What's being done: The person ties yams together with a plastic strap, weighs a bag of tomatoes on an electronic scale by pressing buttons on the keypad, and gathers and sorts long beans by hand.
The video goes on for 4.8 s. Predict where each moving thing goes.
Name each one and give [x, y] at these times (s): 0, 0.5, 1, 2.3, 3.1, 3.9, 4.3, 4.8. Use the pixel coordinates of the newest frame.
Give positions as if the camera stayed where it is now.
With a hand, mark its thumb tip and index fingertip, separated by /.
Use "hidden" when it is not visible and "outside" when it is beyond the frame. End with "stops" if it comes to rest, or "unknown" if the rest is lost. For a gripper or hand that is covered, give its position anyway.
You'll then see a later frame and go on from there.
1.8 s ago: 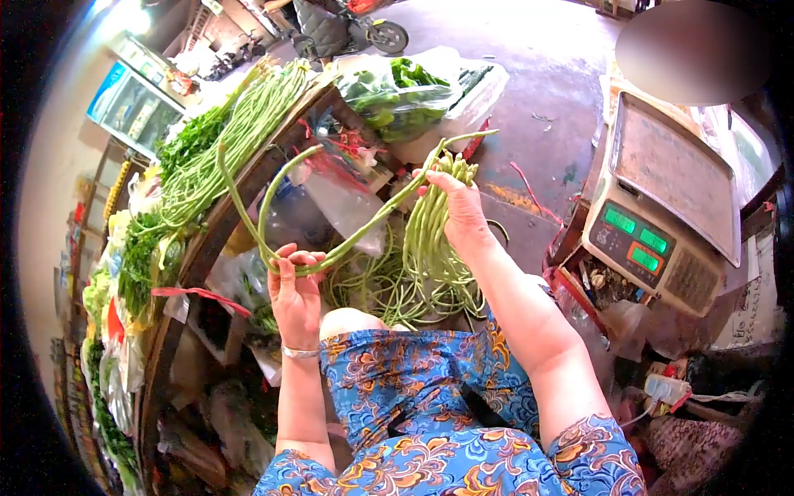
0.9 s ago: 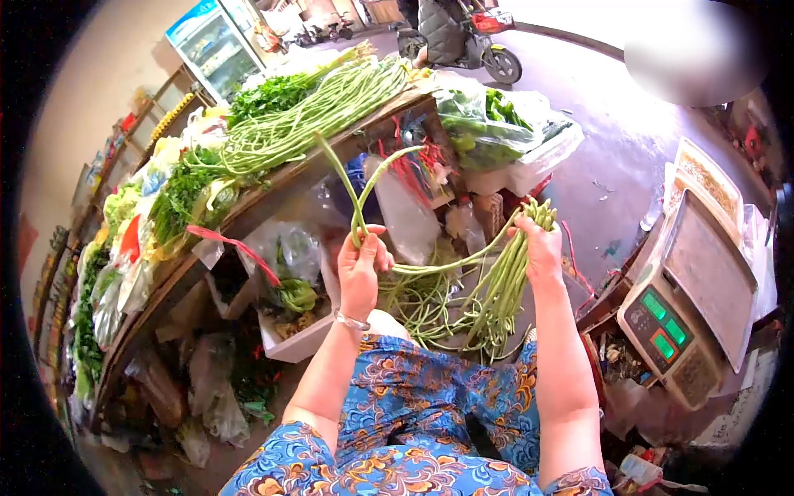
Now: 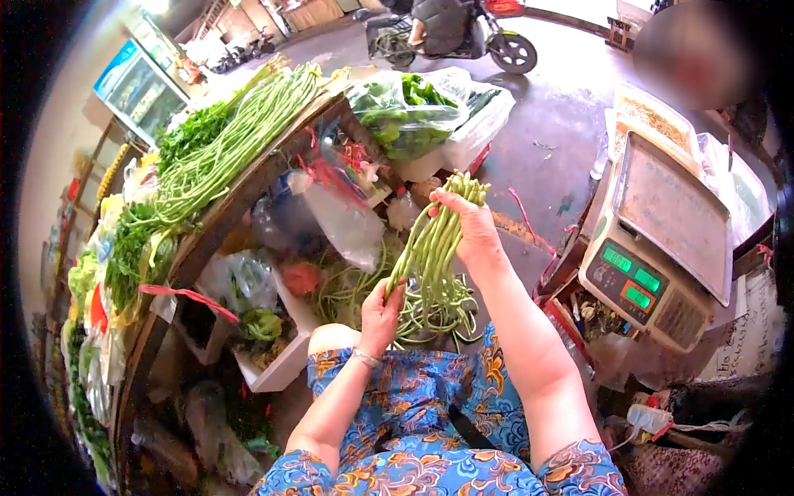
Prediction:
bunch of long beans: [439, 242] [439, 255] [442, 250] [435, 256] [398, 233] [381, 232] [404, 234] [394, 256]
long green bean: [395, 275] [356, 260] [412, 278] hidden hidden hidden hidden hidden
long green bean: hidden hidden hidden [409, 353] [347, 257] [359, 265] hidden hidden
left hand: [397, 287]/[402, 279] [361, 267]/[366, 250] [412, 288]/[409, 285] [399, 352]/[404, 351] [339, 264]/[346, 268] [369, 280]/[374, 275] [333, 312]/[333, 308] [337, 293]/[344, 298]
right hand: [443, 193]/[445, 188] [438, 203]/[433, 201] [447, 205]/[436, 201] [445, 212]/[454, 198] [388, 206]/[395, 199] [372, 197]/[377, 191] [414, 188]/[414, 181] [402, 214]/[417, 205]

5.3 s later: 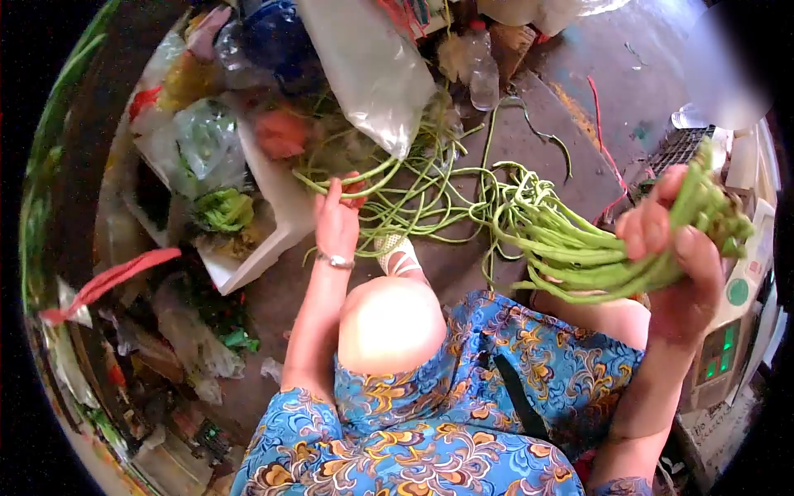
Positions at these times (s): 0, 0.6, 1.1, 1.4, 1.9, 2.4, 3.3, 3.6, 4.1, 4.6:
bunch of long beans: [602, 254] [637, 347] [655, 390] [652, 356] [672, 337] [684, 308] [677, 323] [672, 335] [681, 325] [710, 336]
long green bean: [354, 193] [337, 360] outside outside [538, 491] [526, 481] [515, 390] hidden hidden hidden
long green bean: [351, 180] [236, 311] hidden hidden outside outside [313, 364] outside [579, 440] [541, 471]
left hand: [334, 178]/[337, 176] [159, 320]/[172, 294] unknown
right hand: [687, 226]/[659, 169] [659, 325]/[644, 282] [698, 377]/[704, 320] [707, 315]/[705, 287] [734, 291]/[724, 256] [750, 261]/[742, 218] [744, 277]/[740, 236] [724, 298]/[722, 255] [736, 285]/[734, 241] [756, 310]/[761, 259]

